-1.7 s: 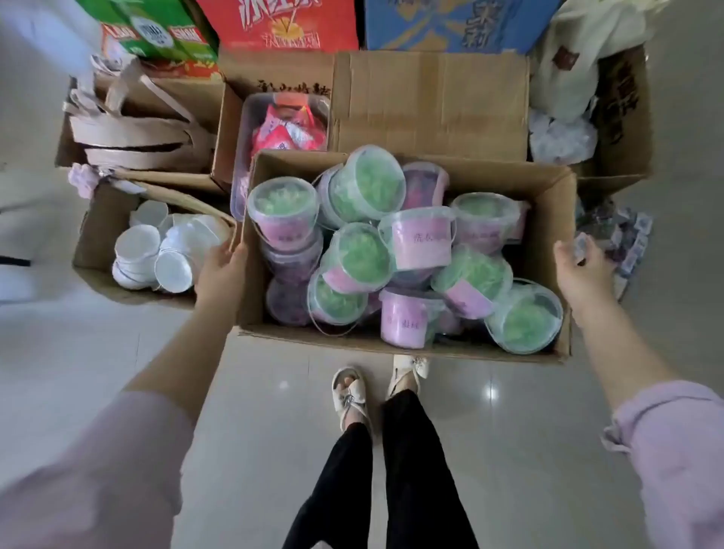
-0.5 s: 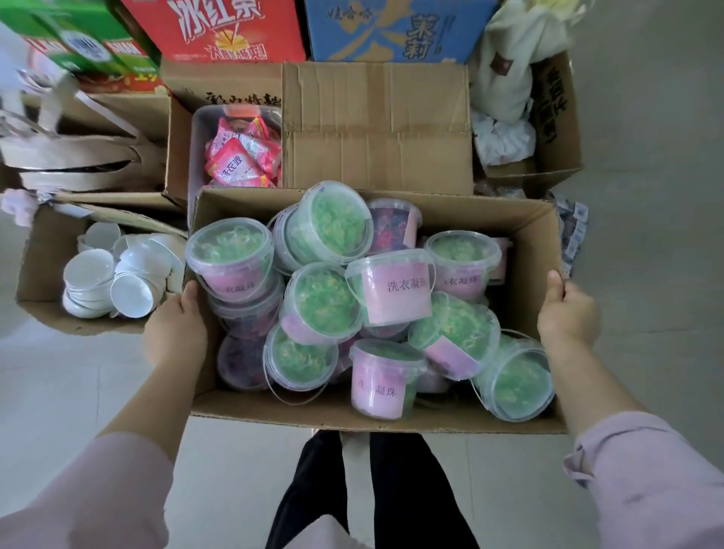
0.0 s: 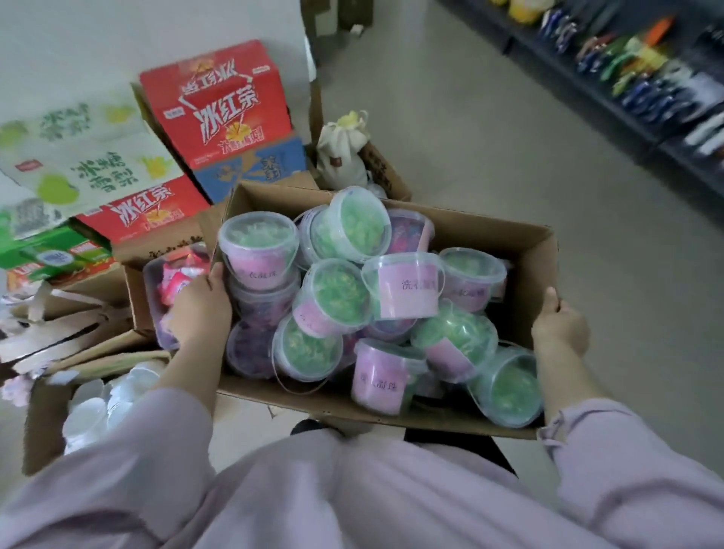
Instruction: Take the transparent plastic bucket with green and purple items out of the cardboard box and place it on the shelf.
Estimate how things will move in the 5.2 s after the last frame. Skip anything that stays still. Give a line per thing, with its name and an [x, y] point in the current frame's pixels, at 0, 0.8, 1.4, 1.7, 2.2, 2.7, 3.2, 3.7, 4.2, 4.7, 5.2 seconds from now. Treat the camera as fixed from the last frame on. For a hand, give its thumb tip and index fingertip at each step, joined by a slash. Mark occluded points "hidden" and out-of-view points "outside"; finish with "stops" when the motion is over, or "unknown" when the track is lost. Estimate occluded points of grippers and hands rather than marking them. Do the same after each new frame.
open cardboard box: [385, 311] [684, 366] outside outside outside outside outside outside outside outside outside
clear bucket of green pods with pink label: [259, 249] [259, 249] [259, 249] [259, 249] [259, 249] [259, 249] [259, 249] [259, 249] [259, 249] outside outside
clear bucket of green pods with pink label: [404, 285] [404, 285] [404, 285] [404, 285] [404, 285] [404, 285] [404, 285] [404, 285] [404, 285] [404, 285] outside
left hand: [214, 262]/[210, 280] [647, 200]/[606, 216] outside outside outside outside outside outside outside outside outside
right hand: [556, 290]/[547, 311] outside outside outside outside outside outside outside outside outside outside

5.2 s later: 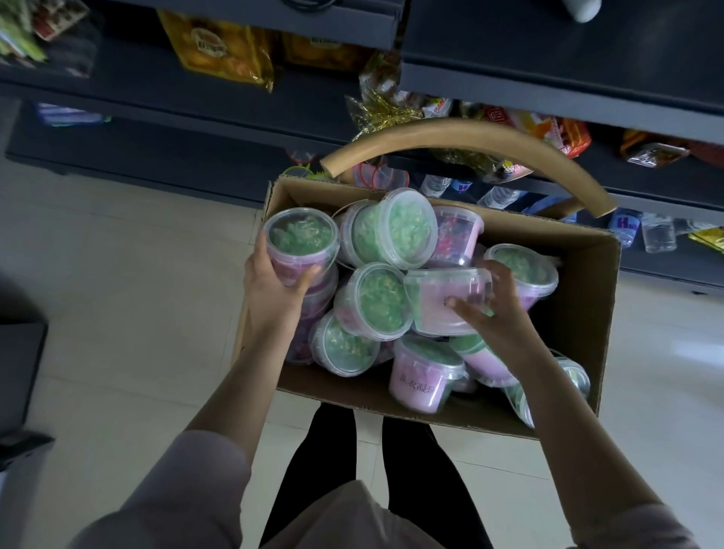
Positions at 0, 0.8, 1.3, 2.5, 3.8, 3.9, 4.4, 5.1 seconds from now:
clear bucket of green pods with pink label: [301, 246] [306, 243] [211, 193] hidden hidden hidden hidden hidden
clear bucket of green pods with pink label: [448, 300] [455, 302] [490, 230] hidden hidden hidden hidden hidden
left hand: [320, 265]/[267, 227] [319, 258]/[288, 237] [184, 241]/[111, 222] unknown
right hand: [448, 303]/[473, 265] [459, 296]/[476, 261] [533, 224]/[579, 160] unknown

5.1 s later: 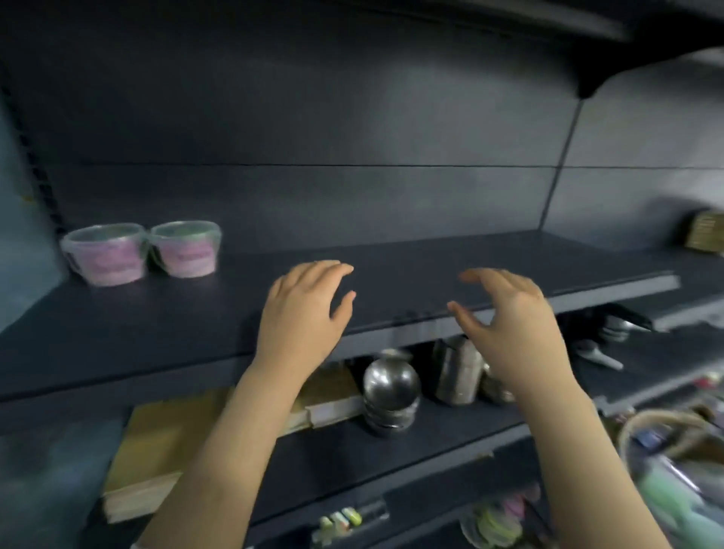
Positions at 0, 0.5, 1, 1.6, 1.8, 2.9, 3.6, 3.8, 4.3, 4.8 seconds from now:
clear bucket of green pods with pink label: [672, 495] [672, 495] [672, 495] [677, 488] [663, 494] [654, 446] [426, 355] [366, 295] [274, 272] [278, 258]
clear bucket of green pods with pink label: outside outside outside outside outside outside [548, 300] [463, 265] [357, 258] [339, 249]
left hand: [348, 295]/[346, 270] [678, 501]/[673, 467] outside/[711, 499] [720, 489]/[670, 458] [704, 487]/[645, 459] [675, 445]/[662, 436] [419, 360]/[400, 357] [344, 288]/[335, 288] [254, 262]/[244, 266] [276, 254]/[250, 246]
right hand: [452, 305]/[463, 278] outside outside outside outside outside [572, 293]/[556, 275] [483, 256]/[471, 240] [366, 244]/[363, 242] [350, 237]/[348, 227]

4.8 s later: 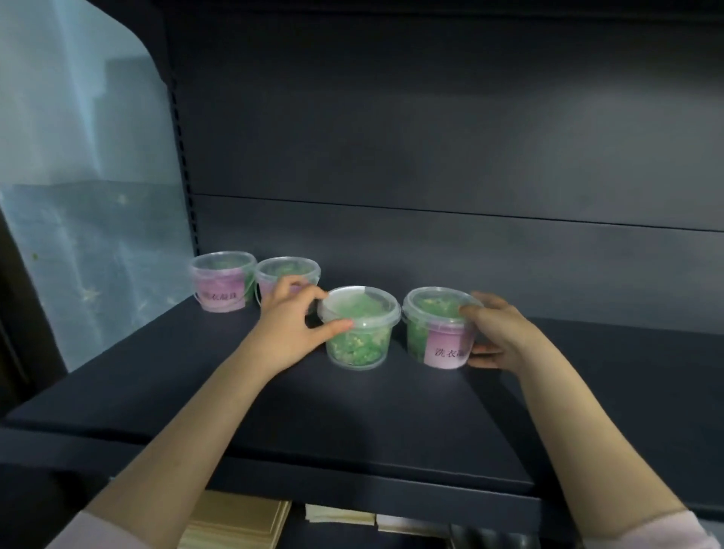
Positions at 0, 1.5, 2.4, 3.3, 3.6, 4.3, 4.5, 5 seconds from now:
clear bucket of green pods with pink label: [359, 326] [362, 294] [356, 291] stops
clear bucket of green pods with pink label: [441, 326] [425, 301] stops
left hand: [355, 323]/[333, 303] [365, 293]/[368, 271] [521, 319]/[533, 276] unknown
right hand: [461, 312]/[462, 295] [427, 291]/[432, 279] [684, 383]/[699, 344] unknown

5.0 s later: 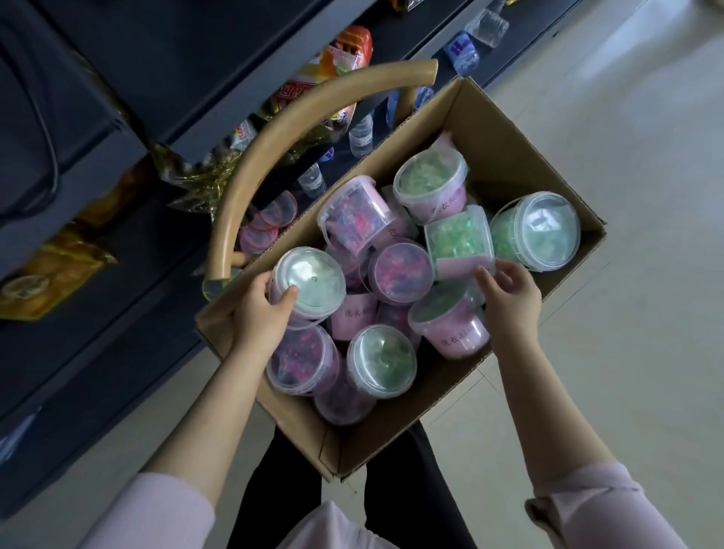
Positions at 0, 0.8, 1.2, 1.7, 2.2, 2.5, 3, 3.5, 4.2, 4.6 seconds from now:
clear bucket of green pods with pink label: [308, 285] outside hidden hidden hidden hidden hidden hidden hidden hidden
clear bucket of green pods with pink label: [459, 242] outside hidden hidden hidden hidden hidden hidden hidden hidden
left hand: [297, 286]/[274, 272] outside unknown
right hand: [474, 266]/[483, 265] outside unknown

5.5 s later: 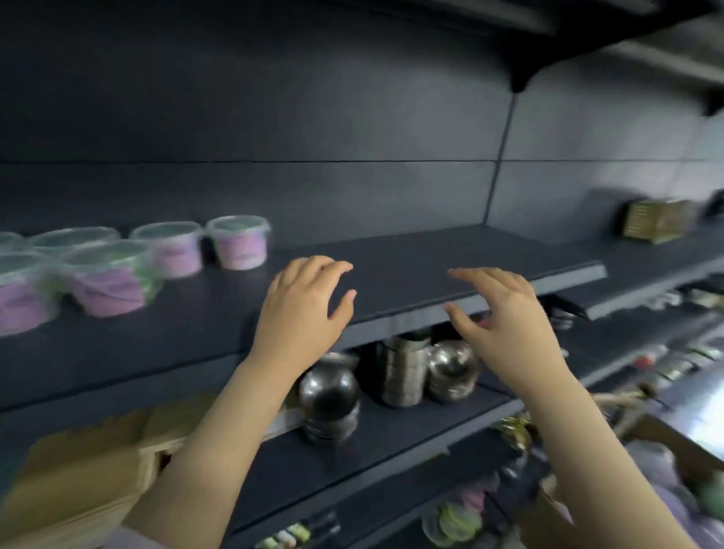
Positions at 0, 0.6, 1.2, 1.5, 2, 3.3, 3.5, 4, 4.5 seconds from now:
clear bucket of green pods with pink label: hidden [655, 464] [655, 464] [655, 464] [658, 464] [605, 439] [553, 418] [314, 348] [226, 274]
clear bucket of green pods with pink label: hidden outside outside outside outside [667, 439] [613, 397] [415, 289] [306, 267]
left hand: [349, 292]/[345, 269] [694, 460]/[686, 439] [701, 441]/[681, 436] [683, 445]/[662, 440] [681, 467]/[658, 453] [636, 453]/[609, 421] [586, 439]/[563, 394] [332, 361]/[307, 315] [237, 274]/[230, 251]
right hand: [447, 306]/[450, 273] outside outside outside outside [709, 439]/[701, 433] [660, 395]/[643, 387] [451, 264]/[436, 270] [322, 238]/[320, 229]

